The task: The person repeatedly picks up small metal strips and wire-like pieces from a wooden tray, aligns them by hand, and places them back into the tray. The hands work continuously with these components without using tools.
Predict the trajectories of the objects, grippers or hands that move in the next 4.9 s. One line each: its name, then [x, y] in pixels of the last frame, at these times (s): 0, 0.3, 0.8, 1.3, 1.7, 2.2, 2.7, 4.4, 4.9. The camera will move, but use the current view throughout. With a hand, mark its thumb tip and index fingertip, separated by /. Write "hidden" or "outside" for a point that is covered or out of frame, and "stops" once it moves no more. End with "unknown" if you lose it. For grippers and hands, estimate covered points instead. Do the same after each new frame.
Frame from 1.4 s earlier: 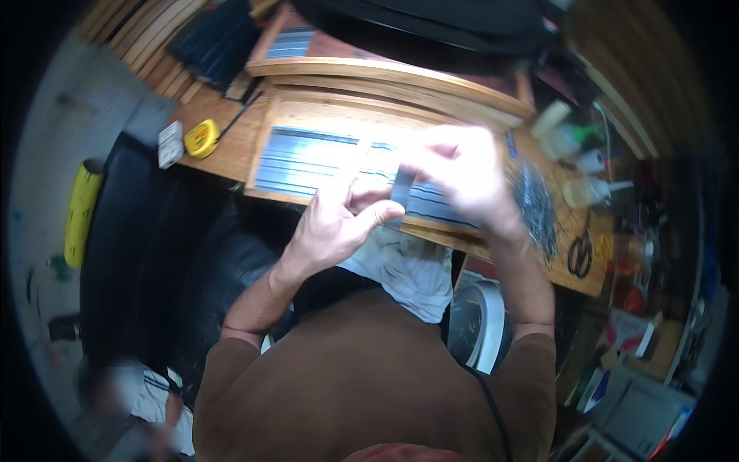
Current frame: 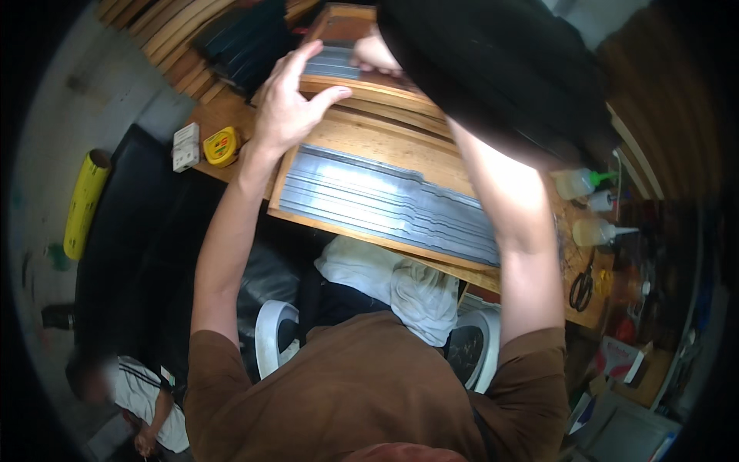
stack of thin metal strips: hidden hidden hidden hidden hidden hidden hidden [402, 192] [419, 298]
white cloth rag: [393, 283] [393, 283] [393, 283] [392, 281] [393, 283] [397, 284] [403, 287] [484, 333] [484, 333]
left hand: [346, 93]/[316, 44] [334, 88]/[309, 43] [335, 183]/[337, 170] [377, 274]/[366, 238] [369, 261]/[360, 231] [370, 260]/[360, 231] [373, 273]/[366, 241] [402, 213]/[409, 196] [427, 299]/[427, 296]
right hand: [352, 46]/[361, 41] [301, 60]/[314, 53] [439, 280]/[435, 255] [408, 290]/[416, 260] [420, 281]/[421, 277] [435, 261]/[436, 261] [437, 295]/[442, 280] [409, 214]/[416, 199] [400, 331]/[402, 320]

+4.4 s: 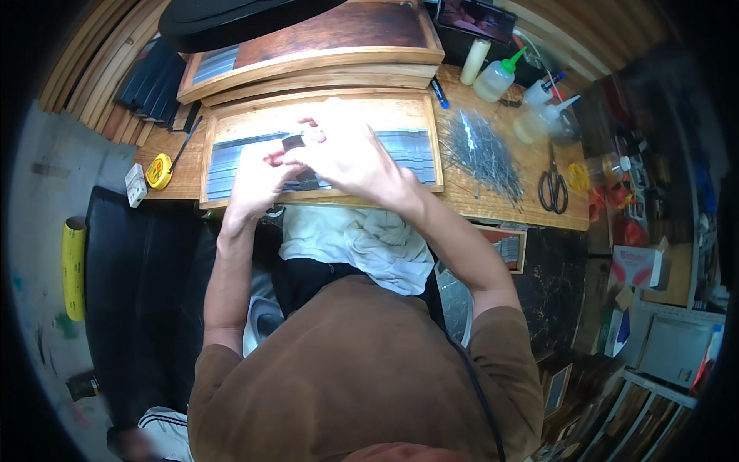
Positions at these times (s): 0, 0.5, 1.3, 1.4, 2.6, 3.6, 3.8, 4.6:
stack of thin metal strips: [294, 144] [369, 248] [363, 246] [364, 254] [368, 265] [350, 242] [352, 240] hidden
white cloth rag: [356, 245] [356, 245] [356, 245] [356, 245] [356, 245] [356, 245] [356, 245] [379, 244]
left hand: [305, 164]/[310, 149] [374, 246]/[377, 245] [370, 242]/[373, 234] [375, 249]/[376, 228] [376, 257]/[382, 244] [354, 241]/[357, 233] [358, 249]/[361, 244] [375, 259]/[377, 244]
right hand: [299, 158]/[308, 145] [362, 288]/[359, 276] [403, 261]/[394, 246] [481, 224]/[420, 213] [478, 209]/[417, 202] [359, 277]/[355, 270] [356, 275]/[353, 267] [389, 247]/[384, 232]

